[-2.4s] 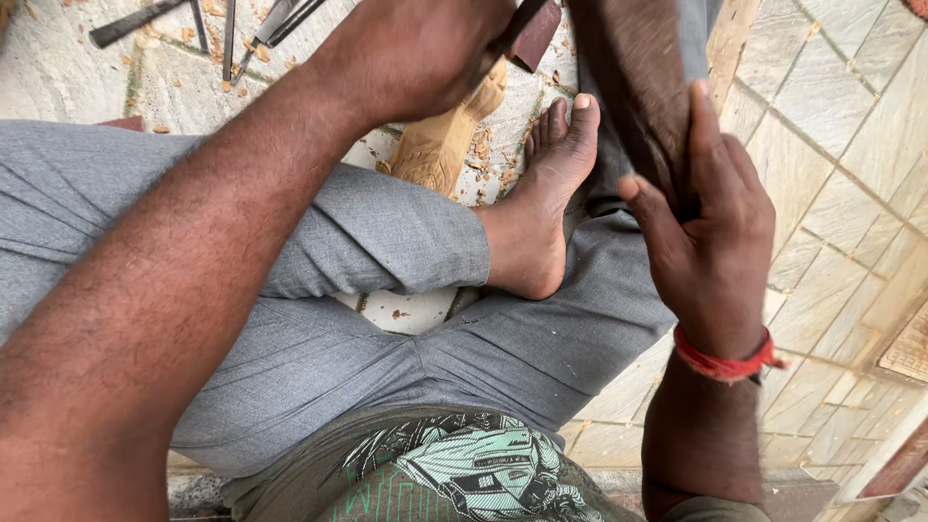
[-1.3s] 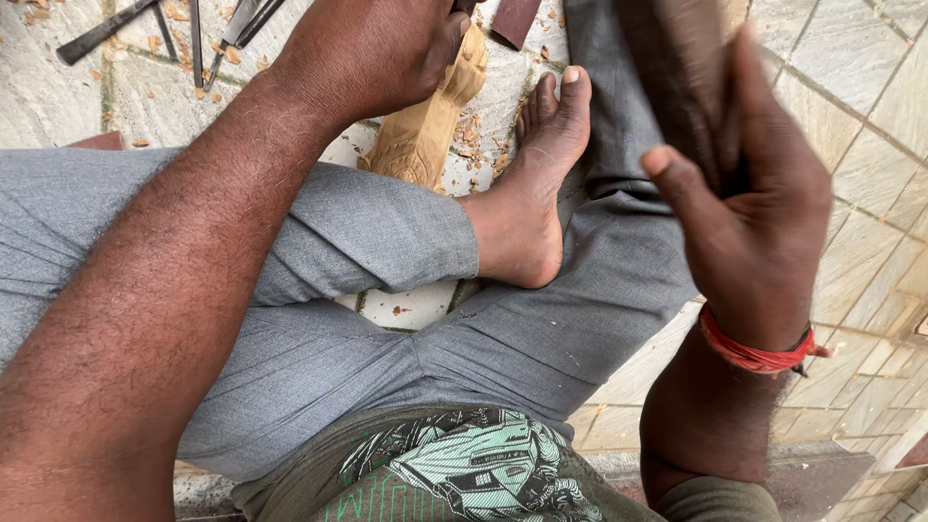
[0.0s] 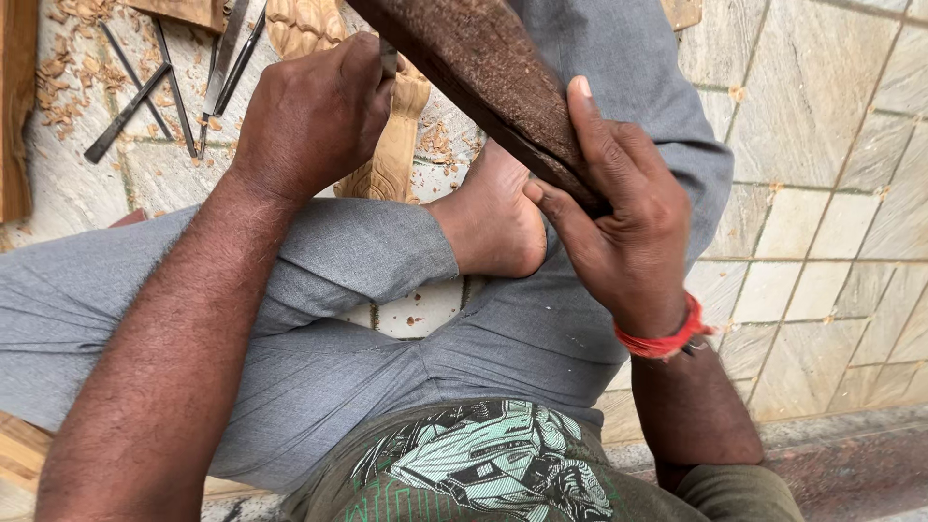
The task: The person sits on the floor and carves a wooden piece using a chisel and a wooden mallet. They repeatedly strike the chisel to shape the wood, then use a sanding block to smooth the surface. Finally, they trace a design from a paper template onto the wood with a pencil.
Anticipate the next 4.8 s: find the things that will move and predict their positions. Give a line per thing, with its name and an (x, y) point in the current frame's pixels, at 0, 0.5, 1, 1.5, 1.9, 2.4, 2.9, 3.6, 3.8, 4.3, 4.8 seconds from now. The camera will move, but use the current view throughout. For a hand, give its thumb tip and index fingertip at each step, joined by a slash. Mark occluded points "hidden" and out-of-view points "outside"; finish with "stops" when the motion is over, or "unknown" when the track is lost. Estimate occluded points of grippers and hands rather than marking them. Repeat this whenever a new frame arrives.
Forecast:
dark wooden mallet bar: (486, 80) (553, 77) (545, 82) (506, 78) (510, 76) (490, 72) (466, 69) (533, 62) (538, 46) (515, 46) (517, 40)
flat steel chisel: (387, 58) (305, 9) (351, 31) (370, 49) (365, 39) (374, 55) (344, 39) (296, 15) (328, 39) (379, 40) (381, 35)
left hand: (387, 82)/(375, 49) (341, 39)/(328, 16) (367, 51)/(354, 16) (381, 58)/(352, 29) (378, 66)/(353, 34) (380, 74)/(367, 28) (374, 80)/(364, 54) (310, 32)/(296, 17) (330, 47)/(329, 27) (367, 50)/(374, 29) (370, 43)/(369, 32)
right hand: (524, 189)/(572, 90) (561, 193)/(635, 90) (555, 183)/(621, 71) (541, 167)/(581, 54) (538, 169)/(588, 62) (534, 171)/(581, 78) (519, 179)/(562, 76) (549, 203)/(606, 104) (549, 196)/(604, 104) (513, 176)/(574, 73) (510, 165)/(570, 71)

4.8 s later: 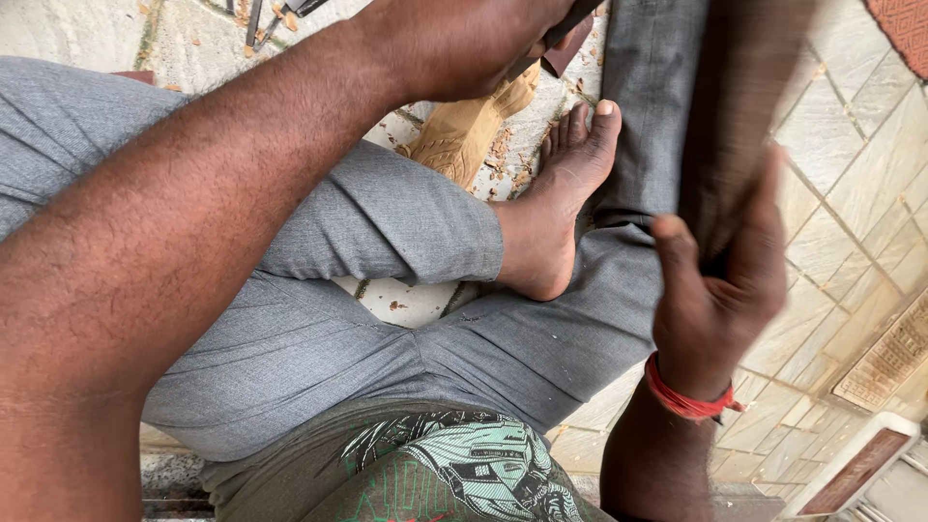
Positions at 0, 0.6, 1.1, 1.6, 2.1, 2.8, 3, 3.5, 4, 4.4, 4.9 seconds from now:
dark wooden mallet bar: (737, 116) (723, 135) (744, 312) (649, 323) (643, 326) (698, 309) (704, 306) (823, 309) (657, 99) (626, 64) (617, 81)
flat steel chisel: (558, 32) (536, 19) (407, 58) (352, 52) (352, 52) (375, 60) (392, 49) (456, 12) (469, 46) (481, 47) (497, 69)
carved wooden lion-paw leg: (464, 130) (464, 130) (464, 130) (499, 116) (510, 118) (498, 139) stops
left hand: (546, 34)/(548, 23) (499, 47)/(510, 29) (352, 83)/(347, 86) (475, 176)/(448, 131) (473, 168)/(462, 129) (343, 57)/(331, 49) (346, 58)/(333, 50) (488, 20)/(466, 3) (495, 57)/(473, 32) (501, 51)/(468, 18) (507, 63)/(477, 38)
right hand: (657, 217)/(769, 166) (662, 246)/(750, 185) (709, 330)/(714, 323) (611, 352)/(638, 352) (594, 358)/(636, 354) (603, 345)/(638, 352) (632, 353)/(638, 350) (746, 341)/(748, 326) (638, 186)/(763, 80) (614, 128)/(659, 48) (637, 153)/(670, 64)

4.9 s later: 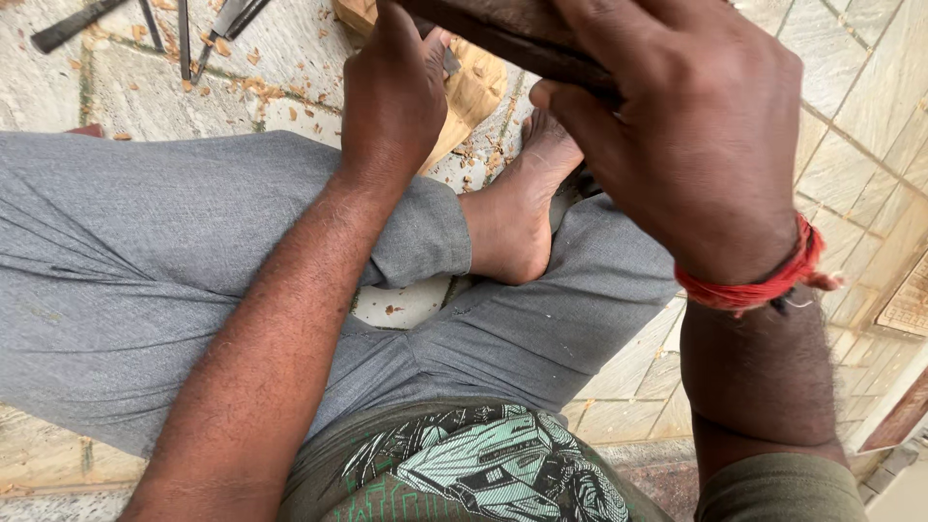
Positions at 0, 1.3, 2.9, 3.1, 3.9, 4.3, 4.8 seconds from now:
dark wooden mallet bar: (522, 36) (692, 57) (649, 74) (653, 71) (617, 64) (752, 166) (764, 222)
flat steel chisel: (432, 39) (452, 46) hidden (448, 41) (430, 10) outside (453, 41)
left hand: (442, 31)/(408, 11) (448, 33)/(439, 20) unknown
right hand: (561, 103)/(564, 12) (637, 85)/(694, 93) (612, 121)/(688, 16) (616, 121)/(687, 18) (595, 142)/(667, 37) (730, 230)/(729, 180) (736, 271)/(740, 229)

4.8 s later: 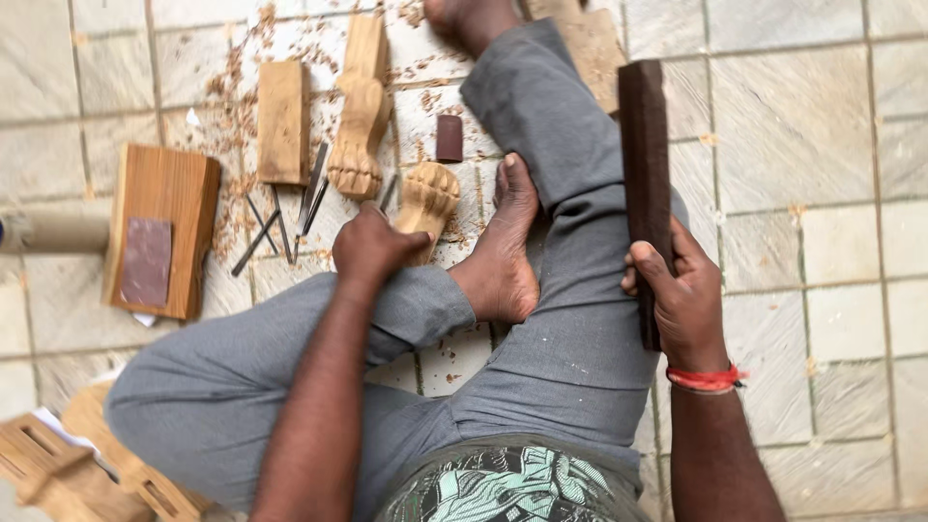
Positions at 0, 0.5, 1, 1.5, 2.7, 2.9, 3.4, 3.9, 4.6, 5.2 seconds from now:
dark wooden mallet bar: (647, 196) (675, 189) (694, 161) (678, 167) (688, 167) (677, 199) (701, 195) (734, 218) (696, 255) (707, 255)
flat steel chisel: (386, 196) (349, 166) (341, 122) (422, 219) hidden hidden (295, 171) (360, 229) (230, 217) (237, 210)
carved wooden lion-paw leg: (423, 215) (413, 212) (413, 212) (405, 188) (442, 179) (409, 186) (437, 214) stops
left hand: (426, 235)/(379, 221) (370, 170)/(362, 182) (353, 136)/(359, 151) (398, 226)/(405, 217) (471, 186)/(467, 180) (466, 182)/(463, 180) (342, 207)/(319, 201) (375, 230)/(350, 222) (236, 209)/(227, 212) (210, 215)/(203, 221)
right hand: (638, 246)/(645, 210) (659, 240)/(658, 217) (674, 230)/(661, 210) (671, 228)/(647, 232) (692, 289)/(619, 228) (683, 297)/(609, 230) (679, 294)/(646, 231) (734, 254)/(712, 224) (721, 246)/(702, 221) (731, 247)/(709, 223)

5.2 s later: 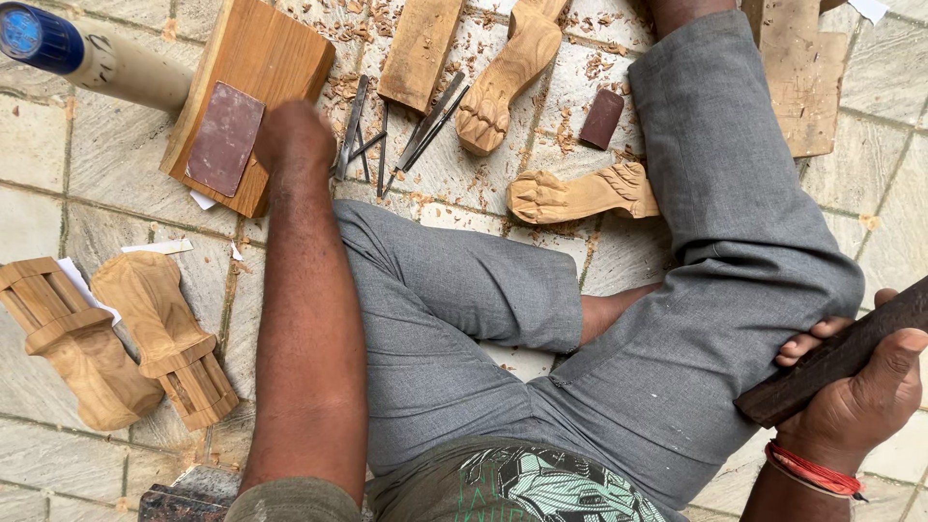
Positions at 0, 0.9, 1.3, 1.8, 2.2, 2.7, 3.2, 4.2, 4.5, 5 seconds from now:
dark wooden mallet bar: (856, 348) (817, 223) (681, 183) (655, 162) (634, 168) (634, 173) (637, 178) (576, 166) (635, 170) (595, 157)
flat steel chisel: (351, 128) (512, 141) (528, 155) (531, 161) (535, 162) (523, 158) (532, 159) (498, 214) (462, 164) (467, 165)
left hand: (324, 123)/(315, 127) (517, 163)/(516, 144) (530, 171)/(525, 145) (528, 178)/(520, 153) (530, 181)/(521, 160) (527, 182)/(516, 162) (525, 188)/(515, 169) (513, 199)/(500, 204) (490, 168)/(487, 161) (493, 169)/(490, 163)
right hand: (901, 353)/(862, 316) (771, 293)/(760, 293) (654, 238)/(703, 181) (627, 213)/(668, 132) (636, 226)/(669, 140) (612, 218)/(673, 139) (611, 226)/(668, 152) (601, 251)/(646, 168) (622, 236)/(683, 157) (588, 220)/(637, 131)

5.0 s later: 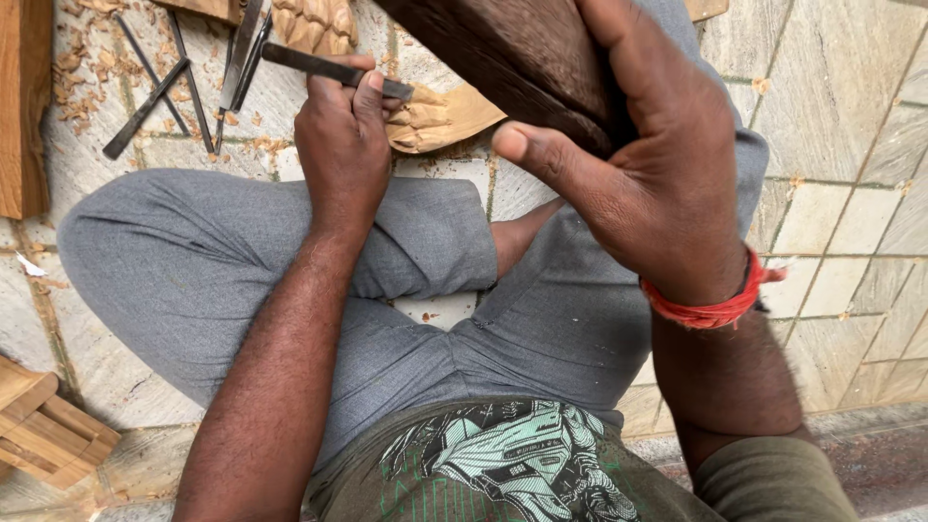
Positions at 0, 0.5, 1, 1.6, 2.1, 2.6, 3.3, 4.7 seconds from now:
dark wooden mallet bar: (515, 58) (437, 41) (418, 49) (421, 55) (425, 53) (430, 55) (431, 66) (435, 70)
flat steel chisel: (336, 73) (385, 77) (391, 88) (363, 81) (338, 75) hidden hidden hidden
left hand: (374, 76)/(368, 66) (393, 74)/(374, 83) (402, 84)/(379, 87) (406, 93)/(394, 91) (384, 81)/(376, 93) (389, 94)/(376, 93) (389, 97)/(383, 99) (396, 95)/(391, 109)
right hand: (514, 153)/(574, 9) (464, 100)/(458, 6) (466, 109)/(433, 10) (478, 146)/(486, 14) (483, 135)/(481, 7) (455, 111)/(412, 9) (465, 116)/(407, 19) (475, 120)/(438, 27)

